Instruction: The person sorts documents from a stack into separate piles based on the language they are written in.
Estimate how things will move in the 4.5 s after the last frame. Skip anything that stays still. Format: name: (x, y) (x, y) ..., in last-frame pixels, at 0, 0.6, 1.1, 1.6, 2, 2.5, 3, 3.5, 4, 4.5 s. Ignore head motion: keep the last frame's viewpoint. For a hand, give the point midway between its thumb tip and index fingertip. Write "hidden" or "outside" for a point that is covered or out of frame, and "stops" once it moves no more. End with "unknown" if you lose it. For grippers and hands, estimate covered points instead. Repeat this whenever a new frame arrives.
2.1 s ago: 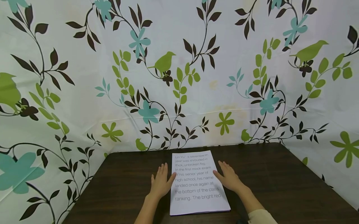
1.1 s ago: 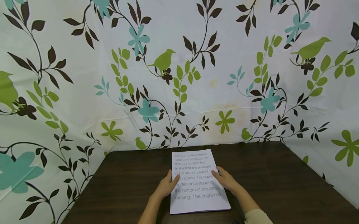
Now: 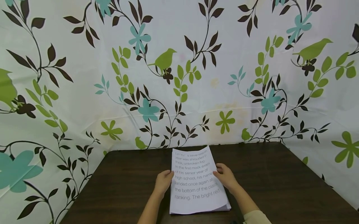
white sheet with English text: (195, 179) (194, 181) (191, 179) (182, 168) (166, 164) (149, 167) (138, 171) (138, 175) (138, 182) (140, 186)
left hand: (170, 174) (171, 182) (167, 181) (155, 172) (138, 168) (120, 170) unknown
right hand: (215, 172) (216, 178) (212, 177) (203, 169) (189, 163) (171, 165) (159, 171) (159, 178) (158, 187) (160, 190)

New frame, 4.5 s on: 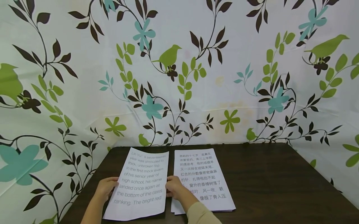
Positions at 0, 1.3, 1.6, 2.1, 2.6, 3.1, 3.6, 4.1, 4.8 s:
left hand: (113, 184) (112, 172) (121, 164) (140, 157) (157, 157) (168, 166) (171, 171) stops
right hand: (162, 188) (169, 178) (181, 171) (197, 162) (212, 160) (225, 168) (225, 178) stops

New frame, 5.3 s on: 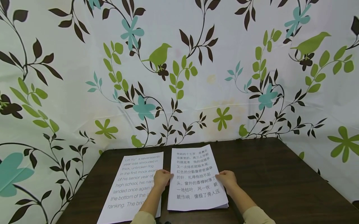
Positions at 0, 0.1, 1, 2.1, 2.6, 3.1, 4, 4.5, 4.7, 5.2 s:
white sheet with Chinese text: (195, 176) (195, 175) (197, 171) (221, 156) (240, 155) (258, 159) (261, 171) (259, 177) stops
left hand: (170, 178) (170, 178) (170, 173) (193, 156) (212, 157) (228, 159) (234, 171) (232, 176) stops
right hand: (217, 180) (216, 180) (221, 175) (248, 158) unknown

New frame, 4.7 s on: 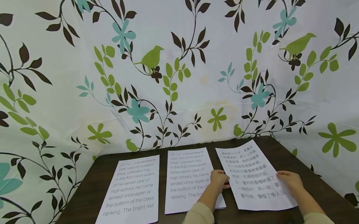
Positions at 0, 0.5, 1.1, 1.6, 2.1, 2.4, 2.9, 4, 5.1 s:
left hand: (228, 178) (226, 177) (215, 172) (203, 164) (190, 161) (182, 162) (172, 169) (167, 176) (165, 180)
right hand: (281, 177) (282, 177) (290, 174) (278, 161) (262, 154) (248, 153) (227, 160) (214, 178) (216, 179)

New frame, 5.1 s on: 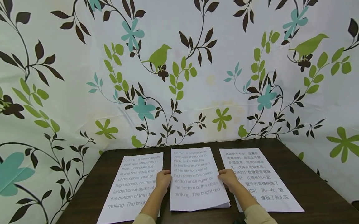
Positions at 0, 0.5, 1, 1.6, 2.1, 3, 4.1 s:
white sheet with English text: (195, 178) (193, 175) (183, 166) (168, 161) (155, 160) (136, 168) (136, 182)
left hand: (169, 177) (166, 174) (155, 168) (138, 164) (124, 165) unknown
right hand: (218, 178) (216, 176) (207, 168) (191, 163) (178, 163) (157, 171) (155, 186)

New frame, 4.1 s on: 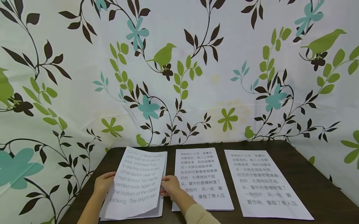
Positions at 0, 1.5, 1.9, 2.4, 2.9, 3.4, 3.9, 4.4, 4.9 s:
left hand: (108, 180) (119, 170) (130, 167) (148, 166) (161, 167) (170, 171) (173, 173) (172, 171) (173, 176)
right hand: (158, 185) (170, 184) (182, 178) (201, 176) (214, 177) (221, 178) (222, 179) (222, 175) (221, 179)

